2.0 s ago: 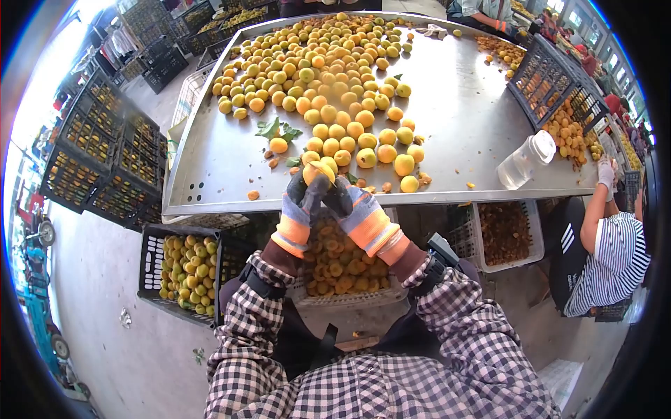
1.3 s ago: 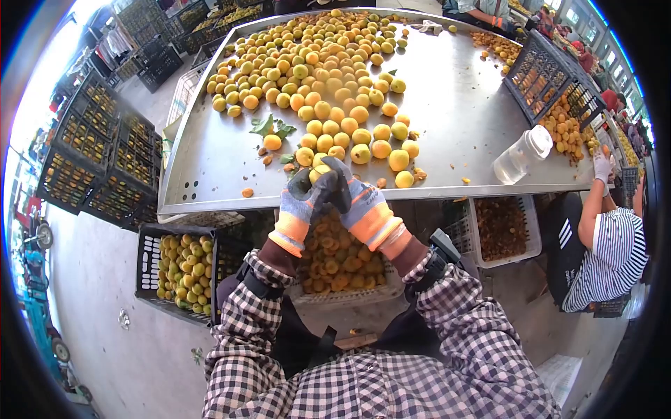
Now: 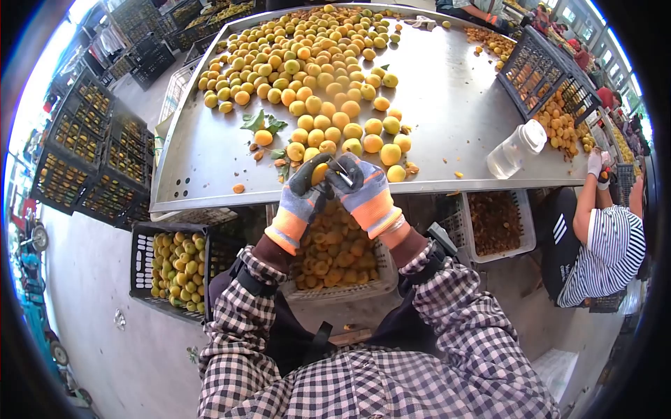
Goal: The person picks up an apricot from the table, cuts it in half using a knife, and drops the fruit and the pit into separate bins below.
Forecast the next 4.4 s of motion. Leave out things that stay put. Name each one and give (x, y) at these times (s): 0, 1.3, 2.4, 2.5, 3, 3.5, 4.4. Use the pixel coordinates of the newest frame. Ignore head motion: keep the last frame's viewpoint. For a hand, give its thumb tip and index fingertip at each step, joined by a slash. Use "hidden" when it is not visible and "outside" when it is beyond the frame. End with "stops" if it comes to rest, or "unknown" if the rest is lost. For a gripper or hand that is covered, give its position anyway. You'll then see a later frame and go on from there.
curved knife with red handle: (342, 177) (398, 129) (375, 126) (375, 127) (396, 122) (393, 127) (309, 167)
yellow apricot: (320, 173) (335, 190) (330, 162) (331, 163) (314, 157) hidden hidden
orange-yellow apricot: (263, 137) (263, 137) (263, 137) (263, 137) (263, 137) (263, 137) (281, 156)
left hand: (329, 182)/(328, 156) (351, 200)/(347, 178) (339, 169)/(331, 151) (339, 172)/(330, 150) (319, 168)/(316, 150) (267, 136)/(247, 139) (298, 175)/(288, 139)
right hand: (329, 175)/(335, 168) (378, 122)/(365, 116) (376, 107)/(363, 120) (377, 107)/(365, 120) (397, 106)/(387, 104) (391, 110)/(381, 113) (313, 187)/(312, 175)

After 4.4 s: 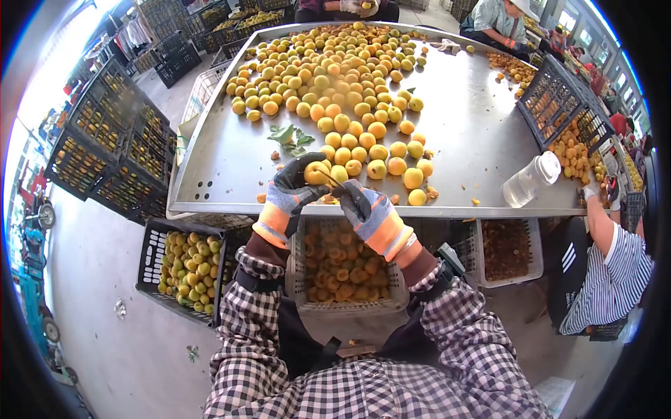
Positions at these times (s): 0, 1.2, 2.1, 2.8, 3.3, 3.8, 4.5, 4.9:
curved knife with red handle: (340, 185) (340, 196) (342, 194) (346, 191) (346, 193) (372, 184) (422, 166) (436, 160)
orange-yellow apricot: (317, 173) (320, 184) (330, 183) (336, 178) (335, 177) (338, 179) (351, 197) (366, 205)
left hand: (329, 192)/(321, 156) (330, 196)/(326, 167) (320, 178)/(337, 178) (332, 177)/(342, 180) (329, 174)/(345, 174) (348, 187)/(342, 172) (359, 205)/(363, 185) (374, 216)/(379, 199)
right hand: (343, 205)/(342, 193) (342, 220)/(338, 201) (340, 214)/(336, 201) (338, 211)/(342, 197) (339, 203)/(344, 189) (340, 206)/(335, 173) (402, 157)/(396, 155) (415, 150)/(408, 144)

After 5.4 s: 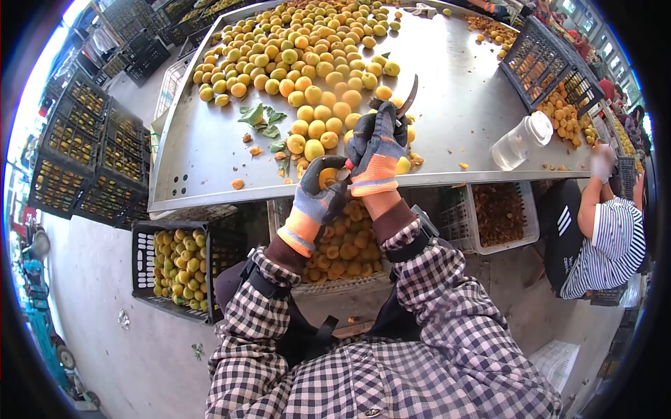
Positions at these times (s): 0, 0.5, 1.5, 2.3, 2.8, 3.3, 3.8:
curved knife with red handle: (392, 120) (388, 124) (406, 105) (399, 111) (350, 116) (341, 142) (333, 147)
yellow apricot: hidden hidden hidden hidden (262, 110) (311, 129) (306, 160)
sprig of green leaves: (253, 114) (253, 114) (253, 114) (253, 114) (251, 112) (253, 145) hidden
left hand: (345, 183)/(343, 163) (349, 175)/(347, 161) (332, 154)/(325, 144) (261, 119)/(244, 99) (260, 119)/(260, 106) (263, 139)/(273, 130) (231, 240)/(221, 214)
right hand: (387, 107)/(370, 111) (384, 107)/(372, 120) (398, 94)/(390, 98) (387, 98)/(381, 95) (329, 122)/(330, 115) (329, 123)/(317, 124) (311, 174)/(314, 137)

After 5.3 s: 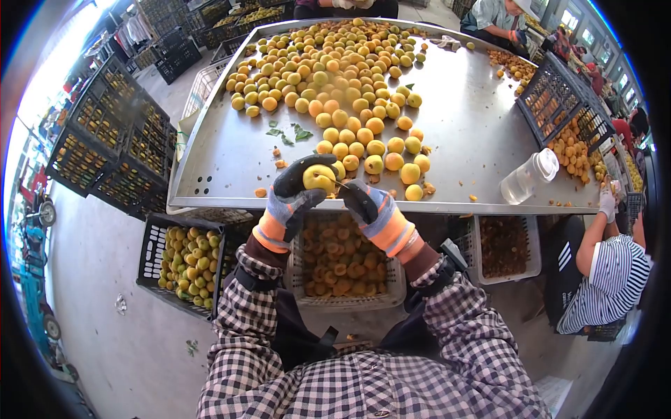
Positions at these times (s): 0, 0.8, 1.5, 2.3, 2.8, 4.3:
yellow apricot: (319, 179) (323, 178) (325, 178) (340, 174) (341, 173) (343, 186)
left hand: (328, 196)/(329, 161) (327, 187)/(332, 162) (336, 190)/(334, 162) (325, 165)/(348, 167) (327, 163)/(347, 165) (338, 192)/(337, 168)
right hand: (347, 207)/(345, 189) (338, 209)/(336, 188) (341, 207)/(341, 193) (340, 204)/(344, 190) (344, 205)/(340, 193) (340, 205)/(344, 163)

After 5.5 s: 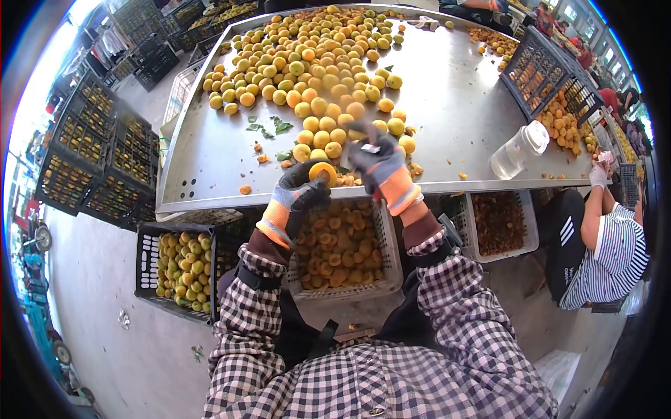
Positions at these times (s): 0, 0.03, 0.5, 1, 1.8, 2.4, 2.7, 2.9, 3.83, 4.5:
curved knife with red handle: (369, 150) (383, 134) (409, 132) (396, 124) (402, 116) (397, 127) (400, 137) (394, 134) (350, 153) (330, 172)
yellow apricot: (323, 175) (325, 176) (340, 183) (339, 185) (329, 161) (336, 207) (340, 244) hidden hidden hidden
greenish-yellow apricot: (319, 156) (319, 156) (319, 156) (319, 156) (319, 156) (319, 156) (319, 156) (321, 160) (316, 154) (302, 162)
left hand: (325, 181)/(326, 164) (326, 183)/(327, 167) (351, 194)/(351, 175) (350, 190)/(348, 173) (326, 145)/(331, 147) (339, 194)/(347, 194) (332, 204)/(335, 198) (319, 172)/(318, 155) (323, 165)/(323, 142) (316, 177)/(305, 150)
right hand: (349, 147)/(346, 128) (358, 134)/(356, 120) (376, 128)/(376, 115) (375, 121)/(374, 116) (399, 100)/(387, 113) (379, 125)/(377, 120) (383, 137)/(380, 133) (376, 137)/(375, 132) (344, 166)/(340, 161) (339, 198)/(332, 184)

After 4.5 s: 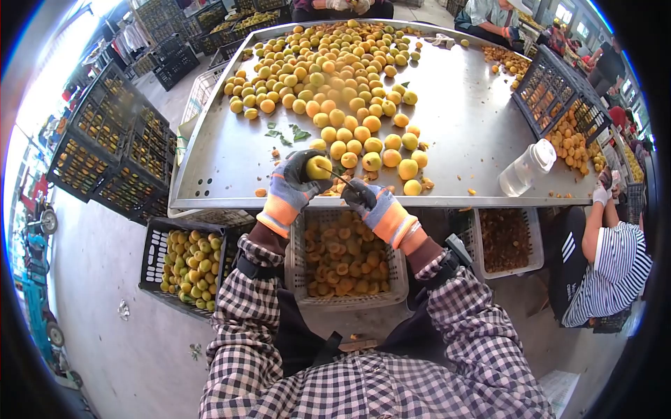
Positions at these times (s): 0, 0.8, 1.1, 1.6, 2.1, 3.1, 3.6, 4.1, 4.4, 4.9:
curved knife with red handle: (344, 180) (346, 185) (345, 185) (340, 183) hidden hidden hidden hidden (386, 212) (384, 176)
greenish-yellow apricot: (319, 168) (327, 174) (326, 175) (326, 169) (328, 168) (337, 173) (328, 172) (339, 175) (352, 172) (336, 183)
left hand: (332, 183)/(323, 157) (335, 185)/(331, 161) (334, 187)/(335, 162) (317, 169)/(332, 160) (315, 162)/(341, 164) (336, 165)/(343, 157) (339, 174)/(338, 162) (333, 182)/(338, 166) (347, 173)/(359, 163) (334, 185)/(343, 158)
right hand: (351, 206)/(345, 192) (348, 207)/(348, 191) (345, 207)/(343, 188) (339, 207)/(341, 189) (339, 205)/(337, 192) (350, 196)/(353, 159) (333, 194)/(329, 160) (347, 200)/(333, 181) (360, 175)/(357, 150) (377, 164)/(363, 153)

